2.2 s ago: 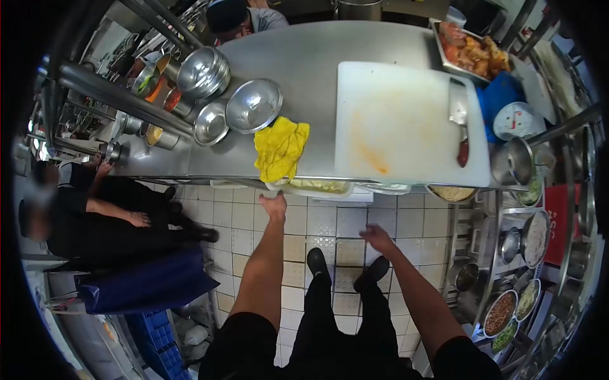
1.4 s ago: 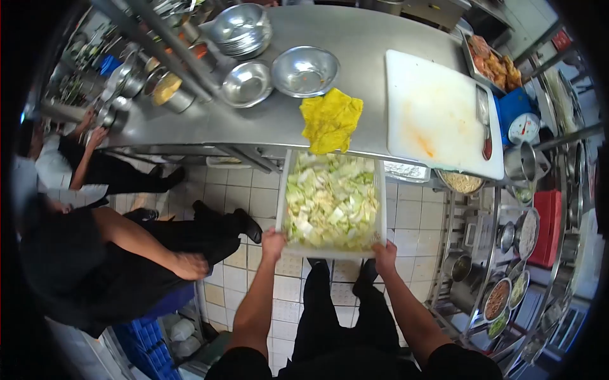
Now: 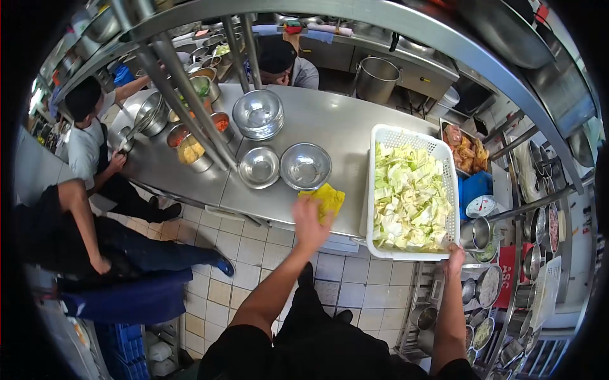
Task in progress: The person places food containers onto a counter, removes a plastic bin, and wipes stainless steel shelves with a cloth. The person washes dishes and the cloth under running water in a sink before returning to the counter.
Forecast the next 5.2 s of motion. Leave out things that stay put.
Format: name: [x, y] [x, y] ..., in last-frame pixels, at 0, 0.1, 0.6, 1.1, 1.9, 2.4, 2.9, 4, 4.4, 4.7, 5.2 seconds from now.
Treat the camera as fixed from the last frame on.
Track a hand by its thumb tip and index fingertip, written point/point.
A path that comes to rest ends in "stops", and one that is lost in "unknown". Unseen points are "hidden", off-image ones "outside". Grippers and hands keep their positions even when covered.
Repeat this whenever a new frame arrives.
yellow cloth: [326, 201] [326, 201] [320, 205] [314, 203] [308, 320] [252, 329] [236, 316] [293, 260] [281, 211] [283, 209] [296, 208]
steel colander of shredded carrots: hidden hidden hidden hidden hidden [276, 212] [308, 284] [434, 207] stops
plastic tub of white powder: [383, 240] [383, 240] [383, 240] [383, 240] [383, 240] [383, 240] [383, 240] [383, 240] [383, 256] [383, 265] [383, 287]
left hand: [330, 212]/[320, 202] [307, 195]/[291, 181] [323, 224]/[313, 205] [330, 226]/[325, 211] [295, 316]/[301, 313] [241, 324]/[246, 320] [228, 318]/[234, 313] [308, 251]/[312, 252] [300, 197]/[299, 196] [295, 185]/[303, 194] [294, 183]/[297, 192]
right hand: [452, 245]/[453, 245] [451, 246]/[452, 245] [445, 247]/[446, 237] [459, 234]/[453, 235] [302, 237]/[301, 236] [290, 205]/[289, 205] [339, 295]/[339, 294] [394, 295]/[390, 292] [370, 246]/[365, 244] [383, 248]/[380, 244] [398, 319]/[400, 313]

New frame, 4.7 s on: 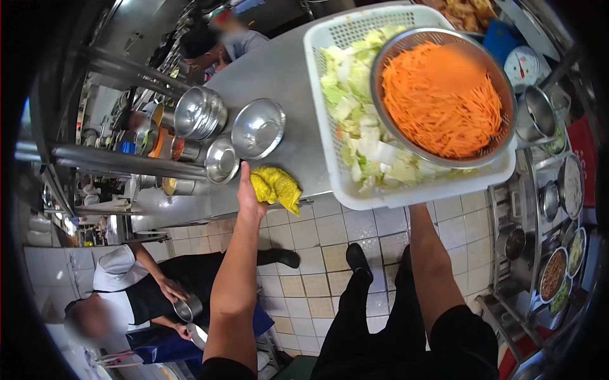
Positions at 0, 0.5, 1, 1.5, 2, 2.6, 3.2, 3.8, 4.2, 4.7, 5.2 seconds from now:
yellow cloth: [276, 188] [278, 187] [244, 240] [252, 294] [268, 304] [293, 297] [450, 241] [436, 260] [470, 257] [479, 261] [451, 273]
plastic tub of white powder: [424, 207] [435, 237] [380, 283] [295, 228] [267, 162] [276, 141] [276, 141] [276, 141] [276, 141] hidden hidden
empty steel mixing bowl: [258, 128] [258, 128] [258, 128] [258, 128] [233, 90] [256, 55] hidden hidden hidden hidden hidden
steel bowl of green vegetables: [554, 127] [554, 127] [554, 127] [554, 127] [554, 127] [554, 127] [554, 127] [554, 127] [554, 127] [545, 110] [567, 111]
left hand: [249, 163]/[268, 167] [250, 161]/[267, 166] [222, 233]/[233, 225] [237, 287]/[245, 282] [256, 296]/[265, 293] [285, 295]/[296, 287] [447, 238]/[449, 227] [444, 232]/[441, 248] [476, 239]/[473, 251] [486, 245]/[482, 255] [458, 258]/[454, 266]
right hand: [426, 179]/[422, 175] [467, 275]/[469, 264] [450, 306]/[448, 289] [358, 275]/[366, 257] [300, 212]/[313, 204] [402, 245]/[406, 241] [521, 266]/[521, 263] [562, 209]/[558, 208] [560, 195]/[560, 195] [544, 144]/[542, 142] [560, 131]/[555, 127]

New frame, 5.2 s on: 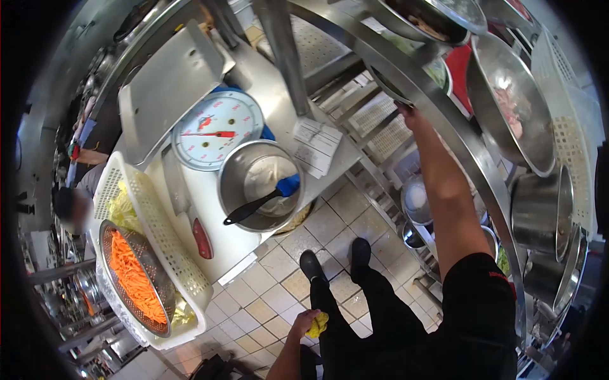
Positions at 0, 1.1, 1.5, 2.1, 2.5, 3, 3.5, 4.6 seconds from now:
yellow cloth: [318, 325] [343, 305] [340, 322] [341, 274] [361, 258] [355, 274] [252, 242] [344, 314]
steel bowl of green vegetables: [409, 68] [420, 77] stops
steel bowl of pale raw meat: hidden [421, 174] [378, 139] [372, 128] [366, 123] stops
small steel bowl with white contents: [418, 199] [365, 275] [365, 294] [361, 236] [383, 221] [443, 213] stops
large steel bowl of yellow strips: [297, 220] [297, 220] [297, 220] [297, 220] [297, 220] [297, 220] [297, 220] [401, 257]
left hand: [319, 310]/[322, 315] [351, 287]/[348, 290] [350, 305]/[348, 308] [346, 252]/[343, 252] [366, 237]/[366, 236] [336, 250]/[344, 256] [240, 227]/[246, 225] [348, 291]/[345, 285]
right hand: [416, 95]/[406, 94] [435, 211]/[438, 205] [391, 177]/[398, 171] [389, 158]/[392, 164] [397, 195]/[399, 184] [450, 220]/[452, 216] [326, 198]/[329, 191] [462, 243]/[461, 244]

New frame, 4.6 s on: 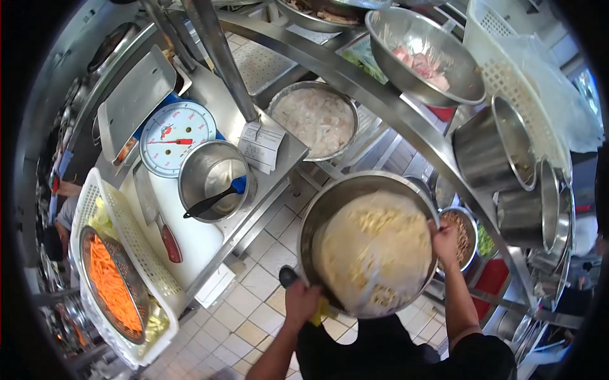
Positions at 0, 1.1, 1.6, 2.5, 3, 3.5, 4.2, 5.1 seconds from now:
yellow cloth: [321, 310] [378, 163] [335, 267] [204, 303] [254, 254] [207, 285] [218, 259] [267, 247]
large steel bowl of yellow strips: [368, 244] [421, 132] [421, 149] stops
white plastic drawer bin: [215, 286] [215, 286] [215, 286] [215, 286] [216, 288] [236, 283] [251, 277] [255, 280]
left hand: [319, 286]/[317, 281] [389, 139]/[384, 135] [322, 248]/[327, 246] [206, 304]/[196, 300] [245, 258]/[239, 254] [215, 287]/[209, 283] [226, 258]/[223, 255] [265, 247]/[264, 242]
right hand: [433, 222]/[433, 224] [465, 154]/[467, 153] [345, 272]/[347, 254] [255, 291]/[252, 274] [236, 282]/[234, 265] [263, 273]/[262, 263] [282, 265]/[279, 259] [288, 270]/[285, 261]

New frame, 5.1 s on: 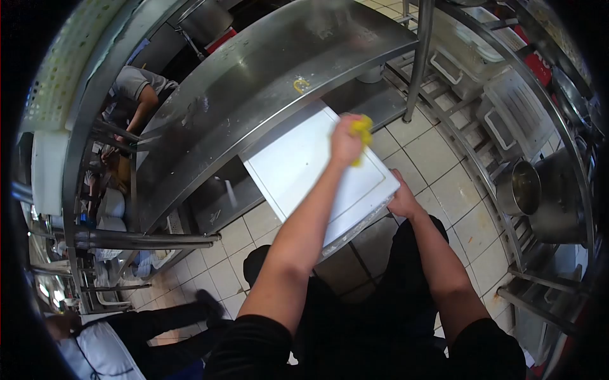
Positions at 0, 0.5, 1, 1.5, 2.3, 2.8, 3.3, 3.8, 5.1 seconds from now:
yellow cloth: [360, 136] [317, 122] [382, 214] [261, 218] hidden hidden hidden hidden hidden
left hand: [356, 135]/[359, 123] [318, 110]/[310, 116] [373, 198]/[381, 189] [275, 194]/[275, 196] unknown
right hand: [379, 195]/[379, 178] [384, 197]/[384, 170] [381, 189]/[388, 170] [378, 196]/[388, 184] unknown

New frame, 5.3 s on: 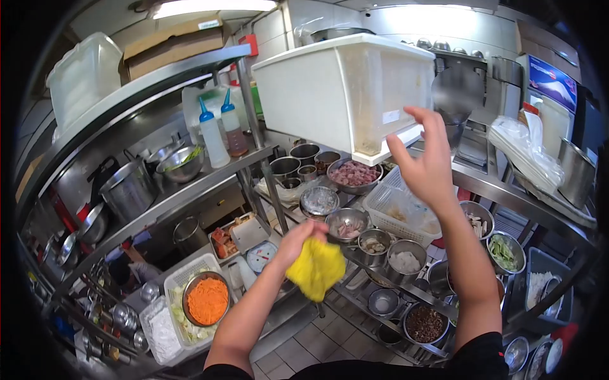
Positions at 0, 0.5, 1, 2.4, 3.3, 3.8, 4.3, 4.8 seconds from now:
yellow cloth: [317, 268] outside outside [274, 319] [191, 371] [212, 334] [267, 302] [303, 303]
left hand: [311, 223]/[326, 230] outside outside [277, 321]/[275, 317] [188, 367]/[182, 364] [216, 328]/[213, 327] [273, 297]/[271, 295] [302, 298]/[303, 293]
right hand: [399, 142]/[415, 117] [355, 342]/[357, 339] [353, 338]/[354, 331] [312, 277]/[320, 275] [316, 272]/[323, 267] [315, 275]/[322, 271] stops

